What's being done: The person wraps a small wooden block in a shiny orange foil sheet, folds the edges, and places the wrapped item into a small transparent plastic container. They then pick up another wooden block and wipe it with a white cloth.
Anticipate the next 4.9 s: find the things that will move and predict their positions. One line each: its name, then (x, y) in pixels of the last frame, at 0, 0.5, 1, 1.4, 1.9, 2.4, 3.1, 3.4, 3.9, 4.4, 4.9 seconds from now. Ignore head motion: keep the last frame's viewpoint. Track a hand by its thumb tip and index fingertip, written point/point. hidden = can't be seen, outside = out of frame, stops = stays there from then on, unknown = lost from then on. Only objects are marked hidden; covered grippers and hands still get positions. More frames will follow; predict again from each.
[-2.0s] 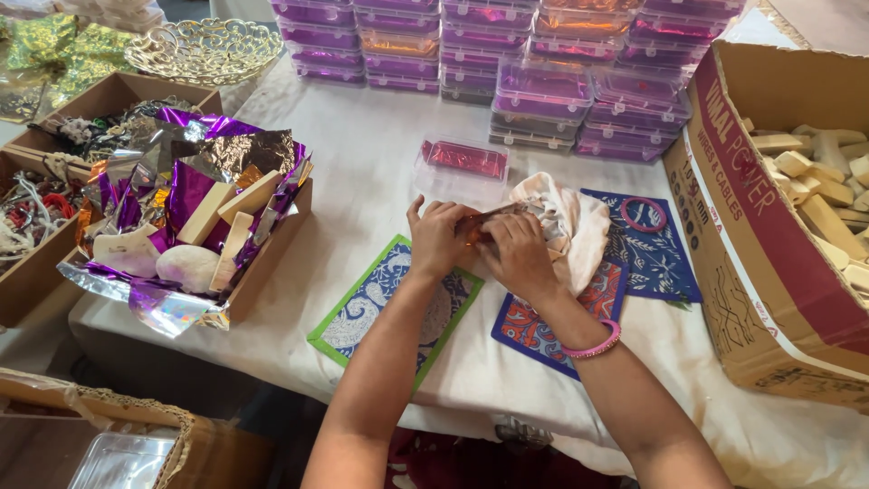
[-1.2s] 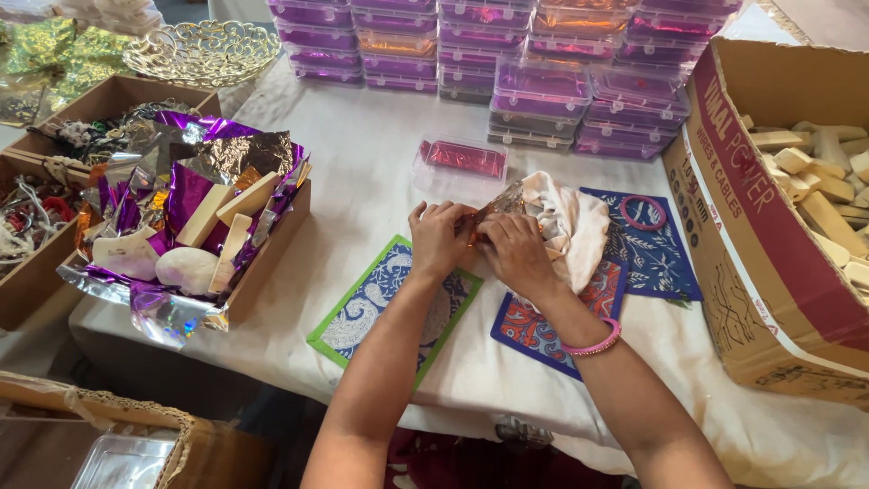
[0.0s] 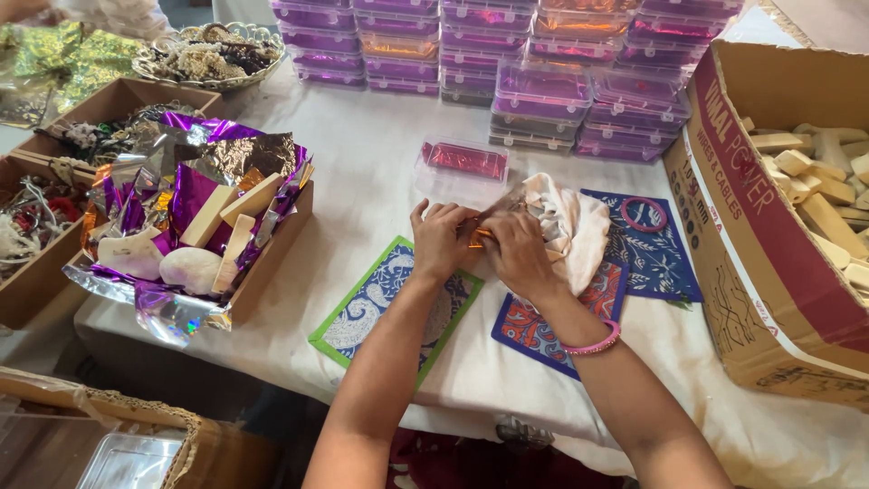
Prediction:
orange foil-wrapped block: (477, 235) (483, 236) (475, 232) (471, 232) (479, 226) (470, 225) (464, 222) (461, 224) (462, 226) (464, 224) (469, 223)
left hand: (475, 223)/(477, 217) (476, 229)/(487, 223) (467, 221)/(474, 216) (463, 224)/(471, 220) (465, 228)/(466, 228) (446, 176)/(432, 173) (411, 155)/(402, 154) (419, 157)/(413, 147) (434, 161)/(432, 140) (446, 184)/(429, 150) (456, 173)/(434, 161)
right hand: (484, 240)/(484, 224) (498, 235)/(495, 227) (495, 239)/(487, 222) (497, 240)/(486, 219) (500, 237)/(491, 224) (499, 236)/(496, 233) (495, 237)/(495, 230) (493, 239)/(493, 228) (495, 240)/(492, 230) (493, 239)/(492, 228) (499, 231)/(501, 225)

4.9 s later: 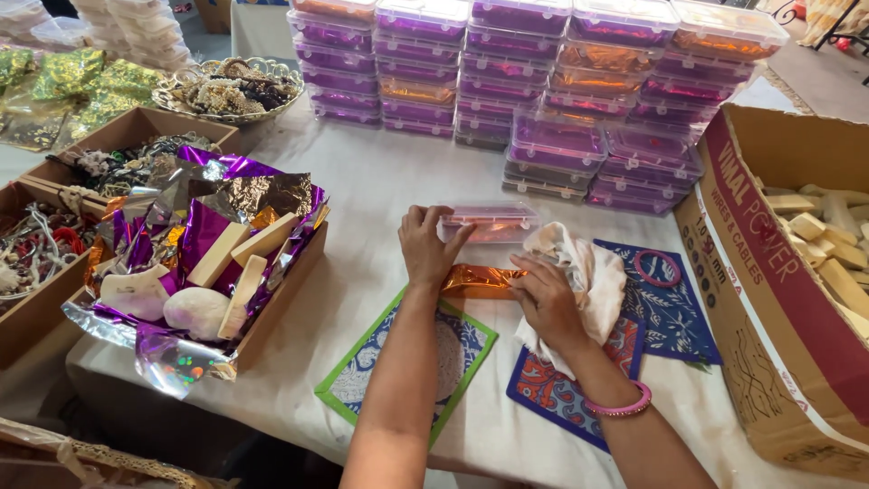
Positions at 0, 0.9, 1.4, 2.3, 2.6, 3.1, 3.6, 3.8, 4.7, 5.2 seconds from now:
orange foil-wrapped block: (482, 280) (488, 244) (491, 235) (487, 237) (488, 235) (495, 237) (493, 238) (499, 241) (484, 235) (500, 225)
small clear plastic container: (486, 234) (482, 235) (490, 230) (487, 227) (485, 226) (489, 228) (488, 230) (491, 232) (487, 230) (502, 225)
left hand: (470, 225)/(448, 212) (454, 215)/(438, 208) (458, 212)/(458, 209) (472, 233)/(468, 234) (474, 234)/(471, 231) (474, 231)/(470, 227) (475, 229)/(469, 226) (468, 224)/(463, 220) (472, 230)/(455, 210) (469, 221)/(458, 204)
right hand: (512, 288)/(514, 282) (524, 250)/(521, 238) (512, 223)/(512, 217) (498, 239)/(502, 237) (495, 244)/(502, 239) (514, 237)/(526, 234) (508, 240)/(513, 238) (536, 231)/(541, 234) (496, 257)/(503, 240) (503, 253)/(502, 228)

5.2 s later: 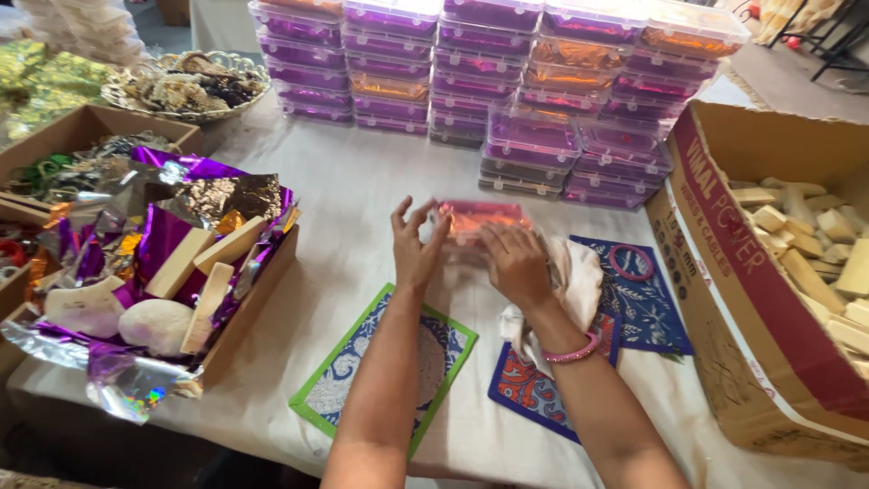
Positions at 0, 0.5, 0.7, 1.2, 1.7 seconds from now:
orange foil-wrapped block: (481, 224) (620, 128) stops
small clear plastic container: (482, 224) (622, 126) (626, 126) (624, 133) (624, 133)
left hand: (449, 221)/(437, 204) (454, 221)/(447, 214) (455, 222)/(450, 220) (456, 234)/(450, 231) (454, 240)/(447, 234)
right hand: (484, 253)/(483, 227) (633, 152)/(632, 132) (632, 152)/(635, 133) (806, 165)/(842, 125) (726, 243)/(764, 211)

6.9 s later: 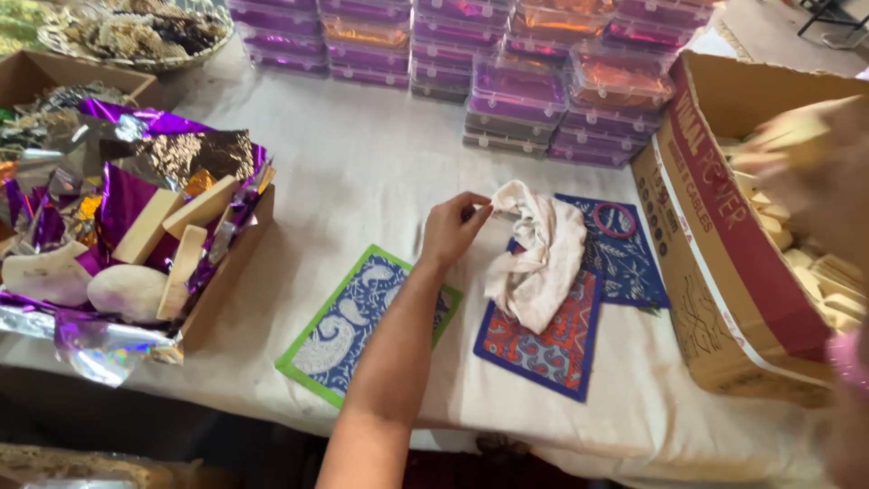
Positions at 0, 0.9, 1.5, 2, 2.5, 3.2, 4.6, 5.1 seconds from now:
white cloth: (538, 254) (552, 222) (504, 205) (500, 190) (474, 201) (506, 189) (487, 197) (489, 247)
pale wooden block: hidden (445, 197) (443, 197) (485, 225) (489, 183) (490, 223) hidden (439, 194)
pale wooden block: hidden (461, 215) (462, 235) stops
left hand: (488, 210)/(486, 206) (425, 179)/(438, 176) (412, 174)/(412, 156) (465, 190)/(473, 169) (443, 177)/(461, 163) (447, 185)/(481, 174) (435, 184)/(484, 176) (440, 187)/(424, 168)

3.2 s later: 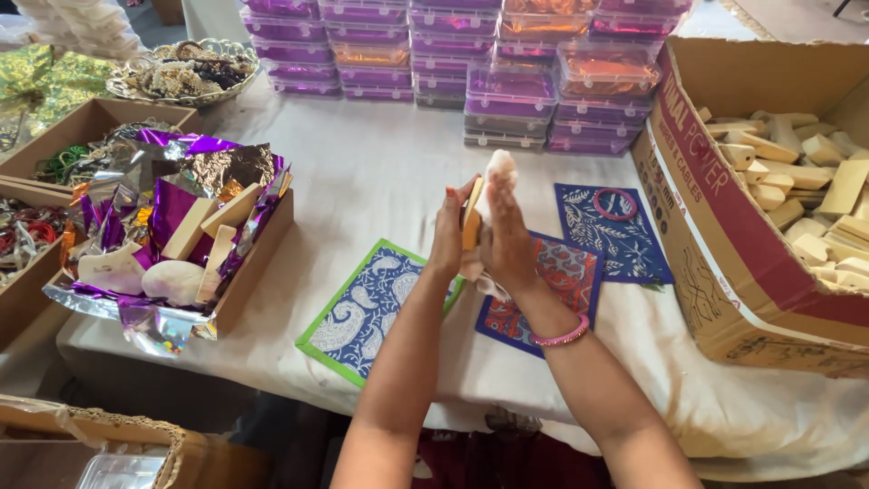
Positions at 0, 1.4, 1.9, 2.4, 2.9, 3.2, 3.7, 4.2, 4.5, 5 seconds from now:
white cloth: (497, 187) (480, 197) (490, 246) (492, 236) (479, 208) (492, 205) (485, 212) (477, 213) (467, 227) (480, 217)
pale wooden block: (471, 213) hidden (429, 193) (421, 234) stops
pale wooden block: (464, 237) (464, 237) (464, 237) (478, 192) (482, 178) (476, 233) (472, 229) (462, 228) (467, 192) (464, 232)
left hand: (443, 188)/(478, 178) (434, 189)/(482, 180) (441, 193)/(426, 177) (484, 206)/(483, 195) (457, 194)/(470, 182) (453, 189)/(482, 192) (464, 194)/(482, 194) (431, 189)/(475, 194) (441, 186)/(470, 192) (458, 192)/(478, 195)
right hand: (480, 226)/(479, 190) (469, 225)/(474, 184) (481, 223)/(488, 196) (484, 223)/(493, 187) (466, 235)/(464, 199) (472, 230)/(474, 193) (479, 229)/(472, 192) (477, 234)/(466, 199) (468, 243)/(457, 210) (473, 236)/(465, 201)

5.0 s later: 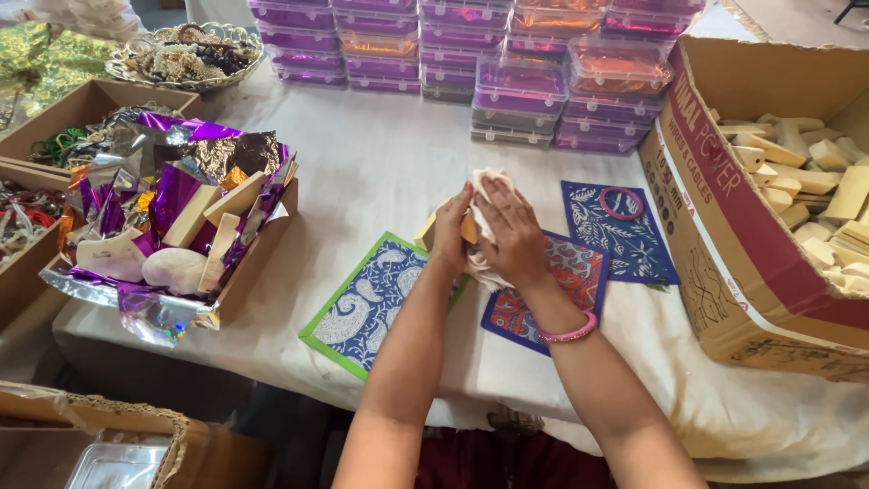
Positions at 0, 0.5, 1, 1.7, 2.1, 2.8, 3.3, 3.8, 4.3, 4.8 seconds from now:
white cloth: (486, 211) (495, 213) (495, 215) (473, 211) (464, 221) (496, 208) (493, 203) (494, 203) (484, 201) (468, 208)
pale wooden block: (468, 225) (478, 219) (477, 204) (483, 179) (465, 178) (477, 222) (475, 224) (475, 219) (471, 228) (476, 181)
left hand: (463, 184)/(483, 188) (469, 188)/(486, 189) (472, 189)/(481, 181) (462, 186)/(473, 173) (453, 184)/(470, 179) (468, 191)/(487, 188) (449, 181)/(488, 186) (441, 182)/(485, 183) (442, 182)/(484, 182) (431, 181)/(476, 180)

